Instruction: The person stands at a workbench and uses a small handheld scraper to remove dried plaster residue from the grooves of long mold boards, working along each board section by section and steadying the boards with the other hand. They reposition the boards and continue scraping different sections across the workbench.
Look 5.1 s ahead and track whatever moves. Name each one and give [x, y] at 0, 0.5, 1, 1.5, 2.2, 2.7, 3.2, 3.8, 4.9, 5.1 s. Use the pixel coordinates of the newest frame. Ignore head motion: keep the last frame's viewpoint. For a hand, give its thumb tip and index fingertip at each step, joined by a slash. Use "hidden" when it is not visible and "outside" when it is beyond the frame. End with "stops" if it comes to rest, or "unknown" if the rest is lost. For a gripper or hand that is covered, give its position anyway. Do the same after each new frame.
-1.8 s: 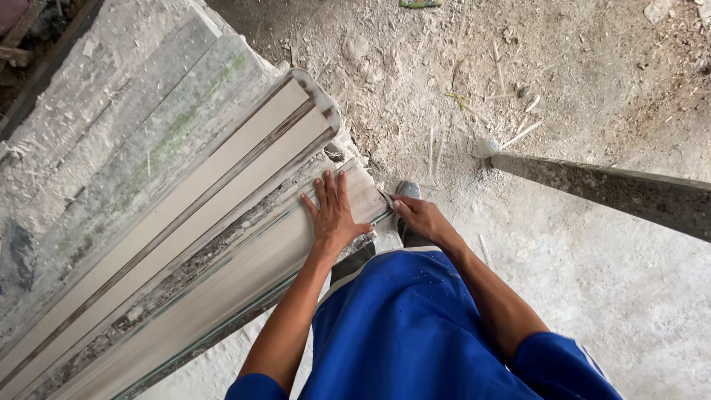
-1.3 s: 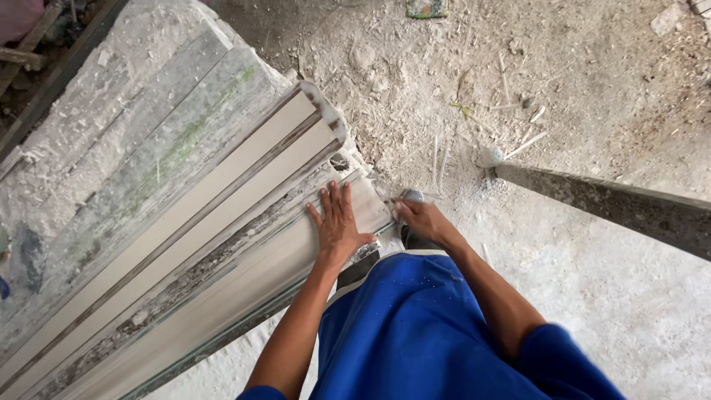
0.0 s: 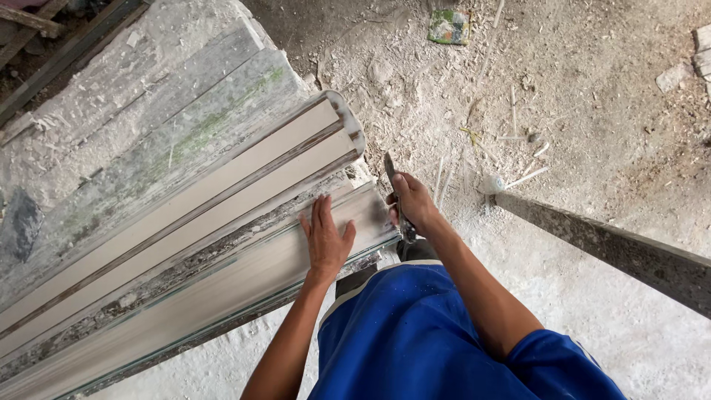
small metal scraper with black handle: [397, 197] [349, 196] [385, 152] [425, 152] [388, 98] [435, 183] [400, 97] [353, 62] [407, 36] [408, 32]
left hand: [353, 225]/[327, 195] [324, 236]/[296, 220] [313, 222]/[282, 207] [323, 187]/[274, 149] [317, 201]/[266, 157] [326, 199]/[275, 159] [341, 197]/[292, 172] [292, 261]/[253, 259] [272, 250]/[237, 246] [276, 253]/[241, 248]
right hand: [399, 175]/[391, 173] [355, 170]/[357, 168] [388, 142]/[388, 141] [416, 134]/[412, 139] [375, 80]/[383, 100] [429, 163]/[431, 155] [396, 82]/[395, 72] [356, 30]/[344, 39] [394, 9]/[397, 13] [397, 19]/[412, 33]

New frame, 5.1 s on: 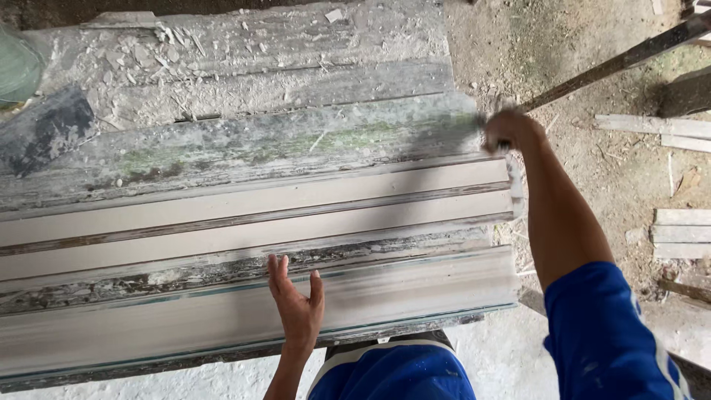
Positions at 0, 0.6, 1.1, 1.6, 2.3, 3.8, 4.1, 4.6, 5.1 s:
small metal scraper with black handle: [489, 130] [405, 147] [502, 118] [466, 106] [298, 136] [490, 217] [522, 215] [428, 229] [411, 224]
left hand: [317, 275]/[283, 258] [331, 261]/[296, 247] [336, 266]/[304, 255] [324, 282]/[293, 272] [256, 293]/[228, 281] [341, 275]/[319, 259] [346, 272]/[324, 254] [337, 275]/[316, 259] [335, 269]/[315, 252]
right hand: [486, 117]/[490, 132] [421, 155]/[429, 152] [504, 123]/[510, 122] [447, 124]/[437, 123] [314, 142]/[318, 137] [508, 228]/[493, 210] [531, 227]/[529, 217] [436, 240]/[431, 224] [422, 229]/[415, 220]

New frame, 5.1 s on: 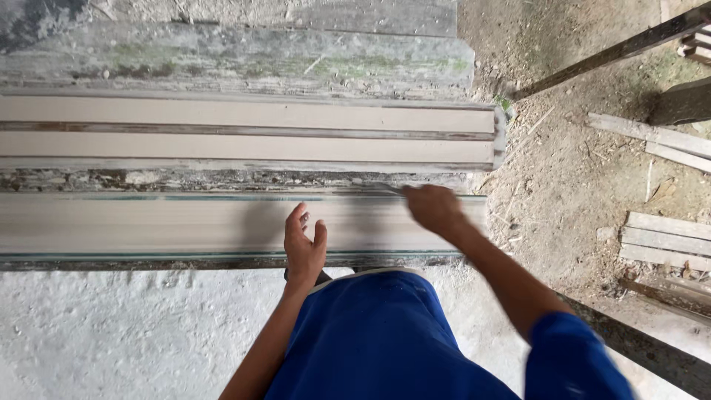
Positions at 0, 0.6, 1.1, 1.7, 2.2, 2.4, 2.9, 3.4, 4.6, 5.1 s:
small metal scraper with black handle: [400, 191] [523, 202] [509, 187] [329, 176] [426, 170] [331, 170] [407, 219] [401, 204] [441, 186] [393, 196]
left hand: [321, 222]/[303, 203] [303, 235]/[284, 219] [287, 237]/[267, 224] [286, 234]/[265, 219] [273, 250]/[254, 240] [274, 246]/[254, 235] [279, 251]/[260, 238] [298, 234]/[283, 216] [286, 229]/[270, 209] [295, 227]/[278, 206]
right hand: [410, 197]/[405, 189] [524, 199]/[536, 204] [506, 198]/[491, 186] [336, 191]/[317, 181] [431, 181]/[407, 177] [347, 183]/[323, 177] [401, 213]/[395, 199] [418, 185]/[424, 189] [439, 174]/[436, 171] [423, 176]/[443, 179]

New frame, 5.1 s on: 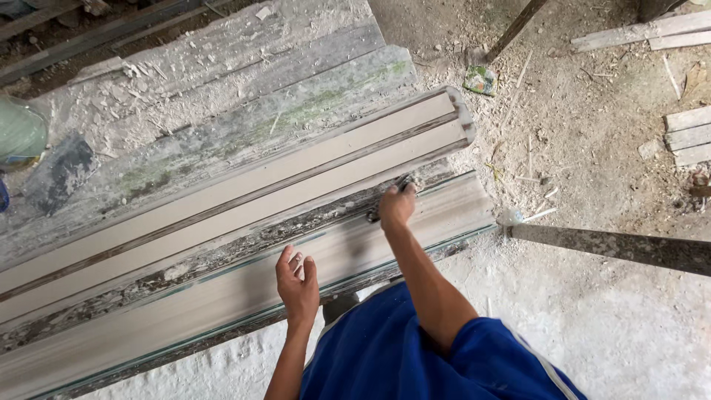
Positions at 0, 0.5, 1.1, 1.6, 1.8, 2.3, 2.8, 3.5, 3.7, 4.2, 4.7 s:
small metal scraper with black handle: [392, 197] [459, 171] [388, 100] [395, 84] [405, 83] [415, 61] [406, 95] [395, 193] [323, 215] [406, 173] [235, 235]
left hand: [309, 258]/[289, 246] [317, 258]/[297, 245] [319, 275]/[298, 266] [321, 252]/[299, 241] [326, 260]/[304, 250] [323, 267]/[301, 260] [325, 272]/[304, 267] [325, 275]/[308, 273] [311, 278]/[293, 278] [285, 270]/[267, 269] [264, 277]/[247, 280]
right hand: [411, 168]/[433, 163] [454, 153]/[467, 155] [394, 87]/[396, 81] [388, 98]/[393, 97] [407, 88]/[411, 96] [415, 93]/[424, 92] [414, 111]/[413, 98] [400, 196]/[396, 190] [329, 215]/[326, 208] [406, 179]/[402, 172] [234, 242]/[237, 234]

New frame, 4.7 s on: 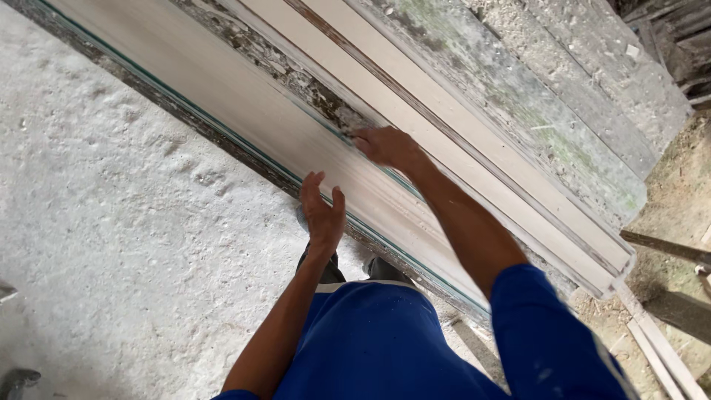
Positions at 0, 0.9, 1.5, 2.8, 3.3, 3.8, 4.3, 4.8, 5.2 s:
small metal scraper with black handle: [353, 134] [342, 118] [366, 127] [355, 141] [251, 56] [320, 97] outside [291, 59] outside
left hand: [337, 190]/[321, 174] [318, 174]/[270, 162] [327, 175]/[287, 156] [228, 133]/[201, 124] [239, 132]/[212, 126] [200, 95]/[171, 90] [189, 94]/[169, 89] [160, 69]/[147, 66] [96, 39]/[85, 38]
right hand: [351, 141]/[350, 132] [344, 126]/[341, 119] [359, 132]/[356, 125] [351, 145]/[353, 140] [246, 62]/[255, 60] [309, 100]/[317, 101] outside [285, 63]/[294, 64] outside

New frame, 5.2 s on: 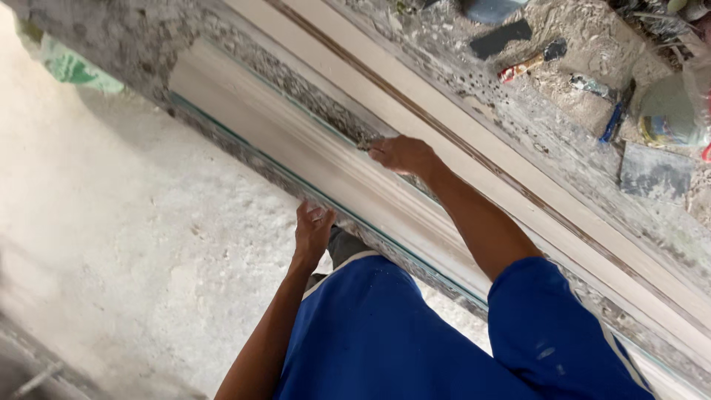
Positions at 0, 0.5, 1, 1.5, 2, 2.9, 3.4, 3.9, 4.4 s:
small metal scraper with black handle: [369, 148] [459, 223] [355, 142] [336, 123] [397, 172] [316, 112] [294, 104] [301, 114] [345, 136]
left hand: [333, 208]/[307, 197] [326, 204]/[301, 194] [321, 196]/[294, 185] [304, 183]/[276, 174] [290, 171]/[266, 161] [254, 135]/[241, 127] [238, 132]/[226, 125] [227, 120]/[218, 114] [220, 132]/[214, 128]
right hand: [368, 154]/[367, 144] [462, 230]/[458, 223] [352, 147]/[352, 140] [331, 125]/[330, 120] [390, 175]/[394, 170] [312, 114]/[323, 113] [295, 113]/[304, 115] [283, 108]/[292, 103] [338, 144]/[338, 125]

